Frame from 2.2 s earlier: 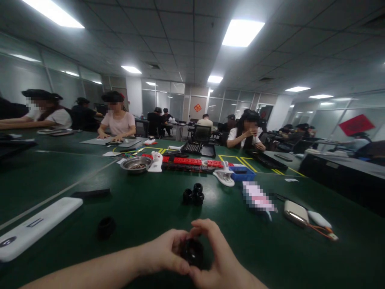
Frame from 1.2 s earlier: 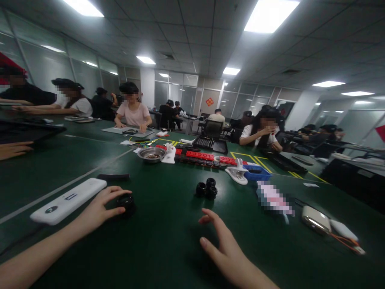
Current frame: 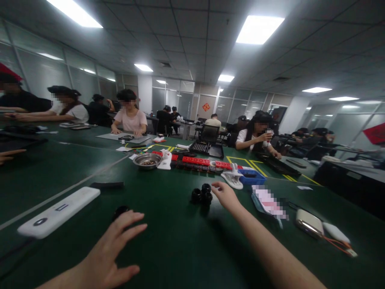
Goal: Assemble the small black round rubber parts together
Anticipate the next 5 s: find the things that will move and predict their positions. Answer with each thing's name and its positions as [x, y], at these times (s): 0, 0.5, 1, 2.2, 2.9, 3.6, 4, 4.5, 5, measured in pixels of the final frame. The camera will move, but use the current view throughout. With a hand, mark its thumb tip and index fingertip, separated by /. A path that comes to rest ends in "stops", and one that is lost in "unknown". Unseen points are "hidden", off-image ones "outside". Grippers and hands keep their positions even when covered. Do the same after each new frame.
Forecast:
black round rubber fitting: [206, 189] [220, 196] [200, 240] [196, 243] [199, 242] [198, 244] [198, 243] stops
left hand: [139, 262]/[145, 227] [196, 280]/[203, 270] [205, 253]/[204, 244] [200, 263]/[206, 242] [201, 265]/[205, 243] [200, 267]/[206, 243] [199, 266]/[204, 241] [197, 265]/[204, 242] [199, 261]/[198, 242]
right hand: [212, 187]/[211, 184] [216, 187]/[216, 185] [200, 244]/[202, 242] [190, 249]/[193, 233] [195, 243]/[196, 226] [192, 251]/[195, 225] [194, 249]/[195, 226] [192, 251]/[196, 230] [196, 239]/[199, 228]

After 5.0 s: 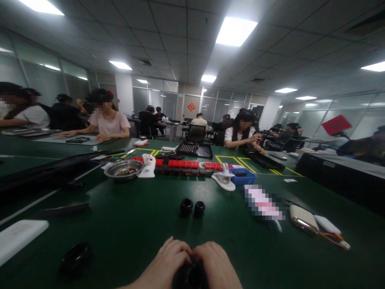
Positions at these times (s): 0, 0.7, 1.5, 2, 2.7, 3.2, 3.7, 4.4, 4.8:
black round rubber fitting: [191, 275] [192, 268] [185, 277] [187, 275] [189, 274] [191, 272] [188, 279] [188, 281] [188, 282]
left hand: outside/[191, 271] [194, 287]/[191, 270] outside/[194, 268] outside/[194, 267] outside/[192, 273] outside/[191, 272] outside/[192, 272] outside/[196, 266] outside/[197, 266]
right hand: [188, 276]/[190, 256] [191, 266]/[185, 253] [189, 269]/[184, 251] [191, 273]/[184, 251] [191, 267]/[188, 241] [194, 263]/[188, 241] [187, 278]/[186, 247] outside/[184, 256] outside/[182, 258]

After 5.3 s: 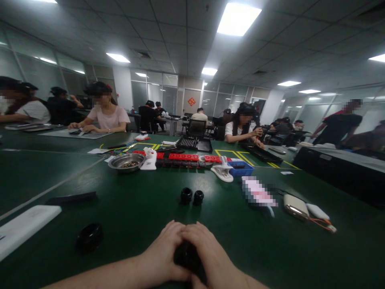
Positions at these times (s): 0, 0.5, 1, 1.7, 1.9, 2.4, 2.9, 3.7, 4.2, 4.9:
left hand: [191, 281]/[197, 240] [192, 284]/[195, 244] [192, 280]/[193, 248] [189, 278]/[195, 244] [191, 280]/[192, 249] [189, 278]/[194, 247] [189, 279]/[195, 244] [191, 283]/[193, 249] [190, 281]/[193, 249] [189, 280]/[195, 246]
right hand: [192, 277]/[181, 238] [189, 276]/[183, 235] [188, 270]/[185, 236] [196, 277]/[181, 239] [190, 269]/[185, 236] [195, 271]/[183, 242] [196, 276]/[182, 242] [182, 281]/[184, 233] [191, 270]/[187, 230] [192, 271]/[182, 241]

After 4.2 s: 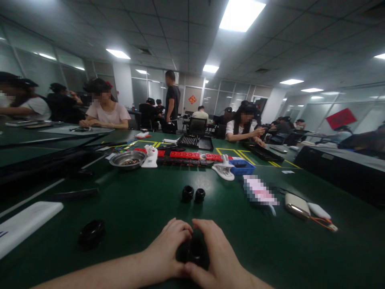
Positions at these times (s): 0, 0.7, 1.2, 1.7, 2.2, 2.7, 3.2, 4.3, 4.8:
right hand: [194, 267]/[189, 227] [194, 267]/[185, 238] [193, 264]/[185, 238] [194, 264]/[182, 238] [189, 268]/[183, 238] [187, 264]/[187, 232] [192, 259]/[190, 230] [198, 268]/[185, 236] [197, 266]/[188, 231]

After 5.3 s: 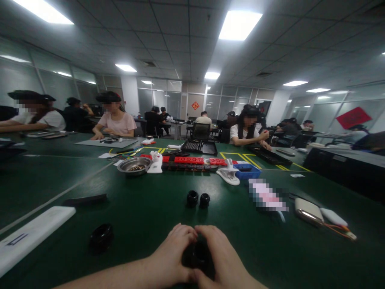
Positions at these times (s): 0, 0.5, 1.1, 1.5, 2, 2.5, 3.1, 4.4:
left hand: [198, 280]/[200, 249] [200, 282]/[198, 249] [196, 276]/[201, 248] [194, 272]/[201, 248] stops
right hand: [199, 273]/[192, 235] [195, 272]/[193, 229] [199, 269]/[191, 238] [203, 271]/[190, 237] [198, 274]/[191, 232] [199, 268]/[197, 228] [204, 269]/[196, 241] [203, 267]/[195, 237]

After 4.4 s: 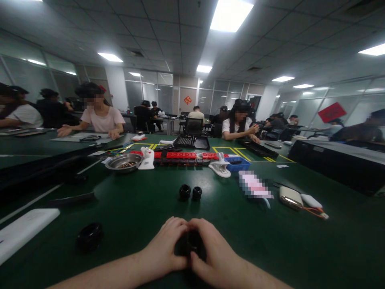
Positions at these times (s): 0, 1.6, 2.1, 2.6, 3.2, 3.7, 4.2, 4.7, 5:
black round rubber fitting: [190, 243] [191, 244] [189, 244] [187, 242] [188, 245] [186, 245] [185, 243] [187, 236] [185, 239]
left hand: [189, 261]/[193, 238] [192, 270]/[190, 241] [193, 261]/[190, 241] [194, 264]/[195, 236] [190, 263]/[193, 240] [188, 260]/[194, 237] [193, 261]/[197, 234] stops

